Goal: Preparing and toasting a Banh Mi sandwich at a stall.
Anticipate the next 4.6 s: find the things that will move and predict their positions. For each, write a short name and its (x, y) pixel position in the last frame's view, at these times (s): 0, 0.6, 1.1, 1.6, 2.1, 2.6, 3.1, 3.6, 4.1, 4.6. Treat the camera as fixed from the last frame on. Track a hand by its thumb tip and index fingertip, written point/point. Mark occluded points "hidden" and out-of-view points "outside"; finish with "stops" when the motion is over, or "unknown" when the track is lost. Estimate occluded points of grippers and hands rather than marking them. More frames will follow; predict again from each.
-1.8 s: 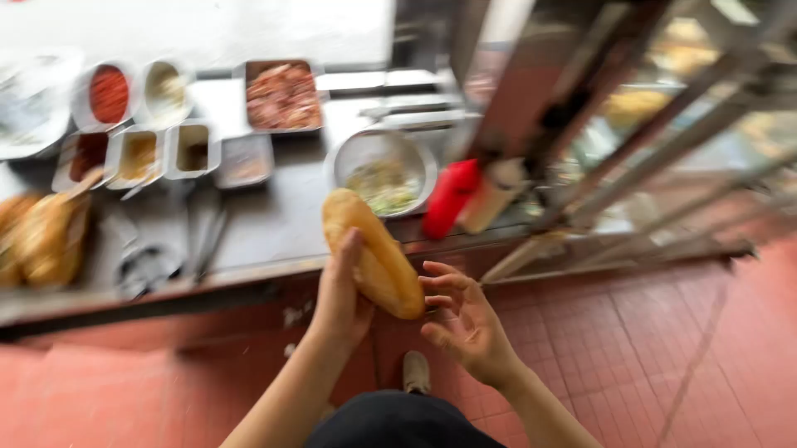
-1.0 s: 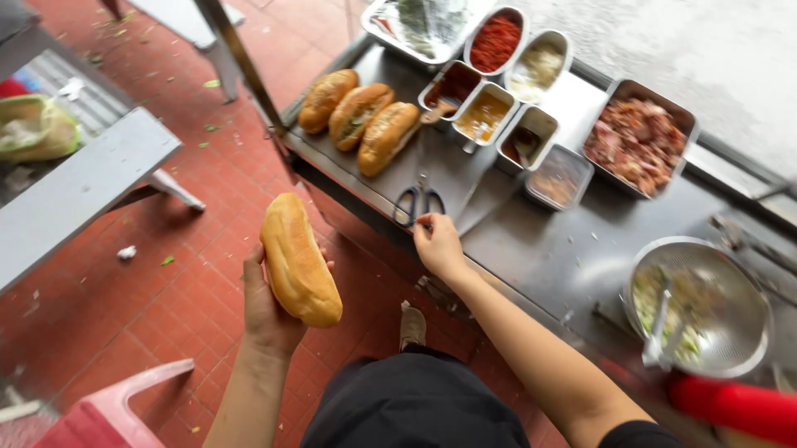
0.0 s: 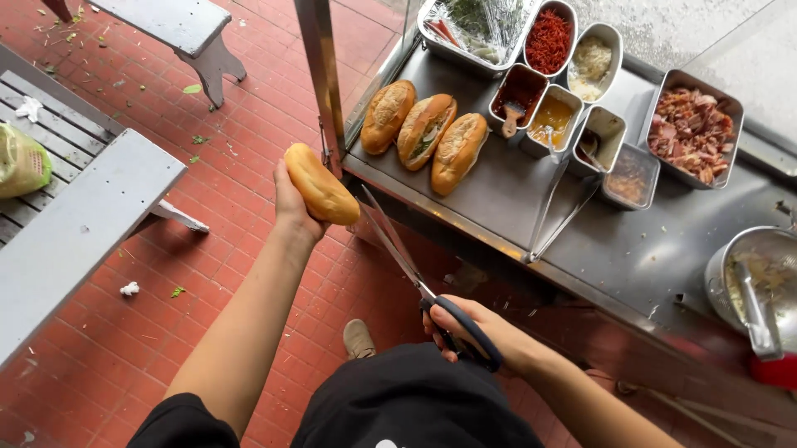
banh mi bread roll: (321, 184) (280, 171) (300, 176) (282, 193) (263, 212) (298, 246) (430, 231) (469, 245) (429, 243) (470, 265)
dark-handled scissors: (426, 291) (368, 290) (346, 269) (331, 252) (323, 246) (501, 239) (498, 205) stops
left hand: (279, 160)/(315, 159) (230, 145)/(270, 146) (250, 147)/(267, 145) (196, 139)/(273, 140) (243, 176)/(261, 173) (280, 214)/(303, 209) (420, 220)/(408, 203) (455, 256)/(454, 203) (418, 247)/(411, 190) (444, 264)/(455, 238)
right hand: (433, 312)/(428, 326) (368, 302)/(376, 322) (335, 284)/(351, 304) (325, 267)/(339, 290) (310, 267)/(334, 286) (483, 260)/(489, 274) (408, 287)/(456, 212) (469, 238)/(503, 211) (431, 222)/(450, 212) (457, 287)/(487, 236)

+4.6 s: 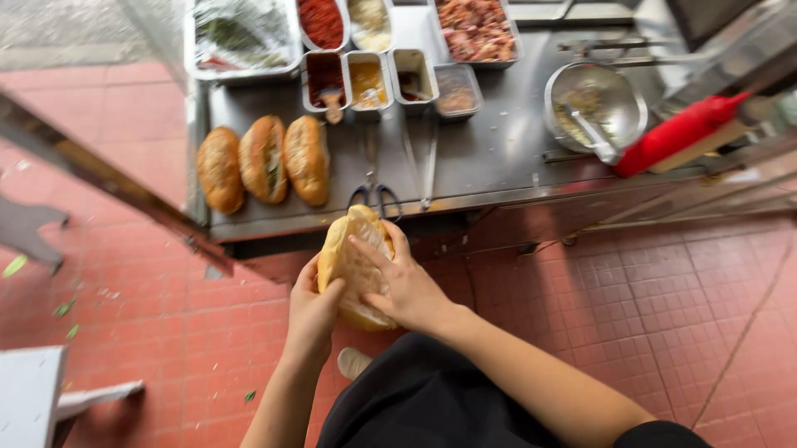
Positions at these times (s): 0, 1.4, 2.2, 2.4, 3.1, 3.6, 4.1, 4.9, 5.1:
banh mi bread roll: (359, 266) (532, 115) (548, 95) (547, 94) (542, 91) (546, 89) (543, 88) (567, 78) (588, 72)
steel serving tongs: (594, 137) (631, 118) (614, 113) (615, 115) (622, 101) (592, 124) (590, 113) (650, 80) (631, 84)
left hand: (341, 279)/(336, 250) (527, 119)/(526, 121) (541, 99)/(549, 101) (540, 97)/(547, 100) (535, 94)/(542, 97) (536, 92)/(545, 94) (533, 90)/(542, 92) (576, 80)/(541, 65) (588, 80)/(566, 58)
right hand: (358, 294)/(346, 239) (636, 146)/(650, 133) (619, 132)/(629, 126) (618, 130)/(618, 142) (643, 116)/(639, 105) (597, 140)/(590, 148) (592, 134)/(613, 124) (667, 111)/(663, 99) (638, 109)/(646, 99)

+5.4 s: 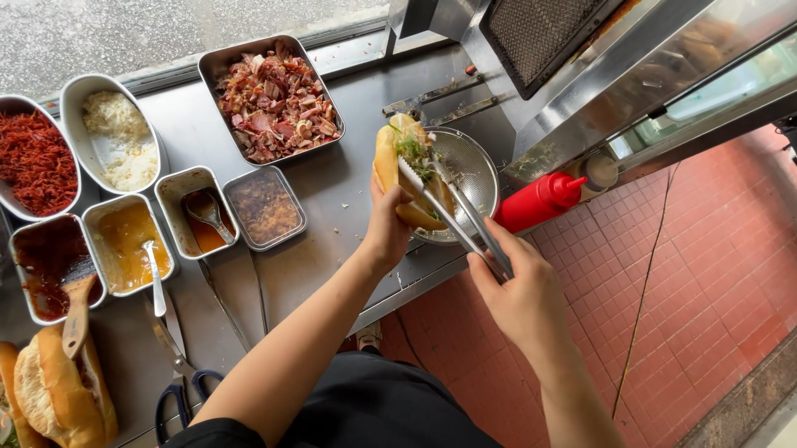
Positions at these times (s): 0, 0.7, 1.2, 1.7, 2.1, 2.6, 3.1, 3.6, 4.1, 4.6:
banh mi bread roll: (412, 172) (409, 173) (410, 190) (363, 207) (384, 228) (424, 243) (437, 235) (407, 244) (391, 223) (389, 219)
steel serving tongs: (457, 218) (453, 225) (453, 207) (477, 209) (452, 229) stops
white mayonnaise squeeze bottle: (594, 175) (594, 175) (594, 175) (594, 175) (594, 175) (600, 177) (582, 256) (598, 201) (482, 236) (500, 230)
left hand: (405, 197)/(385, 158) (406, 196)/(385, 158) (414, 203)/(390, 170) (337, 194)/(351, 194) (368, 230)/(364, 201) (407, 230)/(405, 197) (429, 250)/(406, 200) (384, 253)/(375, 212) (380, 241)/(355, 195) (376, 238)/(354, 193)
right hand: (473, 255)/(488, 219) (470, 261)/(481, 229) (464, 246)/(474, 217) (487, 237)/(496, 216) (509, 224)/(512, 218) (585, 175)/(558, 175) (566, 265)/(578, 236) (549, 227)/(598, 180) (454, 257)/(475, 217) (474, 255)/(501, 211)

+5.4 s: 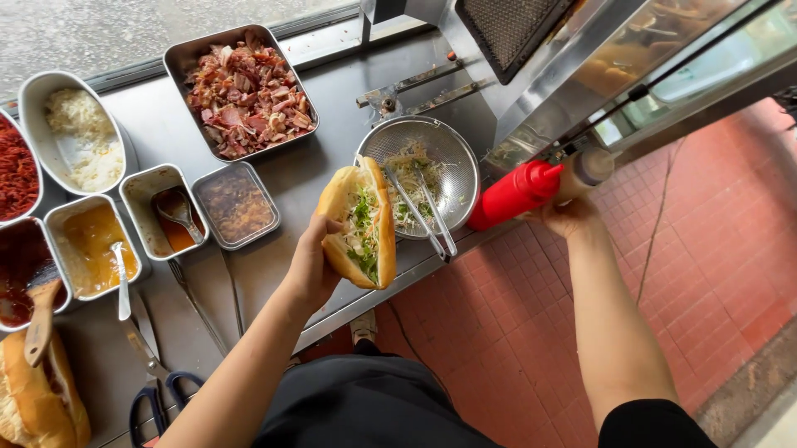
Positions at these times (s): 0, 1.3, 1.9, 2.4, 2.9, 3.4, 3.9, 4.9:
banh mi bread roll: (357, 224) (330, 217) (331, 217) (319, 240) (184, 286) (96, 367) (62, 406) (75, 369)
white mayonnaise squeeze bottle: (580, 175) hidden hidden (560, 165) stops
red squeeze bottle: (516, 194) (480, 199) (439, 150) (516, 209) (526, 197) stops
metal sauce spoon: (179, 213) (179, 213) (179, 213) (179, 213) (179, 213) (179, 213) (170, 226) (175, 215)
left hand: (335, 223)/(346, 210) (290, 239)/(314, 206) (311, 237)/(293, 189) (295, 253)/(301, 212) (146, 300)/(174, 275) (61, 404)/(77, 362) (16, 446)/(56, 395) (33, 399)/(75, 356)
right hand: (564, 174)/(536, 181) (430, 219)/(454, 186) (376, 193)/(403, 157) (537, 197)/(516, 190) (512, 209)/(495, 208) (260, 245)/(267, 254) (204, 247)/(215, 258) (203, 228)/(209, 245)

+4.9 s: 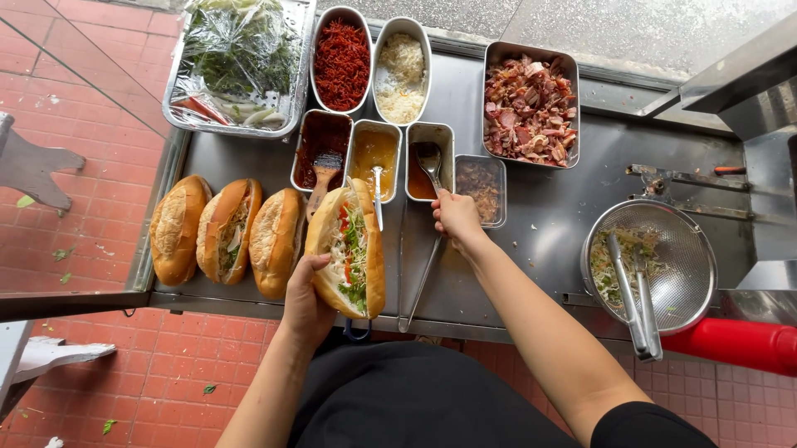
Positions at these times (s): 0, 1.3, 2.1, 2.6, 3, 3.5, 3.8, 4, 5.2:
banh mi bread roll: (346, 250) (365, 204) (349, 213) (422, 215) (460, 211) (435, 216) (407, 210) (403, 208) (436, 195)
steel serving tongs: (635, 296) (635, 296) (635, 296) (621, 266) (643, 288) (607, 205) (556, 152) (554, 140) (533, 137)
metal sauce spoon: (431, 168) (365, 190) (420, 176) (439, 158) stops
left hand: (323, 256)/(343, 238) (353, 232)/(324, 189) (316, 221)/(342, 193) (393, 213)/(421, 189) (434, 205)/(462, 192) (411, 211)/(434, 191) (379, 210)/(401, 187) (376, 209)/(397, 185) (409, 191)/(429, 176)
right hand: (441, 189)/(436, 205) (409, 251)/(433, 263) (438, 188)/(437, 208) (613, 280)/(641, 274) (643, 323)/(667, 312) (618, 248)/(626, 228) (563, 174)/(573, 179) (560, 164)/(569, 166) (545, 161)/(554, 156)

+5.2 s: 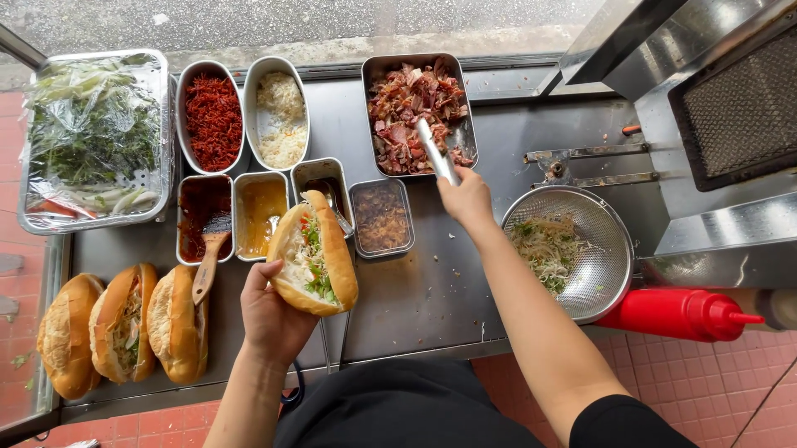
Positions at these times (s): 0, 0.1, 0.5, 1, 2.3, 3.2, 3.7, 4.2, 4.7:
banh mi bread roll: (313, 255) (312, 254) (313, 253) (316, 251) (322, 247) (325, 220) (298, 234) (275, 224) (277, 222)
steel serving tongs: (437, 153) (436, 159) (448, 163) (449, 166) (455, 160) (358, 228) (234, 297) (278, 318) (222, 330)
left hand: (275, 261)/(306, 234) (274, 261)/(305, 232) (278, 259)/(309, 233) (281, 257)/(311, 232) (292, 252)/(320, 227) (316, 241)/(300, 202) (287, 266)/(271, 220) (269, 255)/(251, 215) (272, 260)/(237, 209)
right hand: (446, 180)/(458, 170) (442, 185)/(456, 168) (453, 197)/(474, 172) (456, 194)/(474, 172) (466, 186)/(479, 167) (432, 259)/(431, 216) (379, 292)/(374, 244) (409, 309)/(401, 268) (380, 300)/(376, 255)

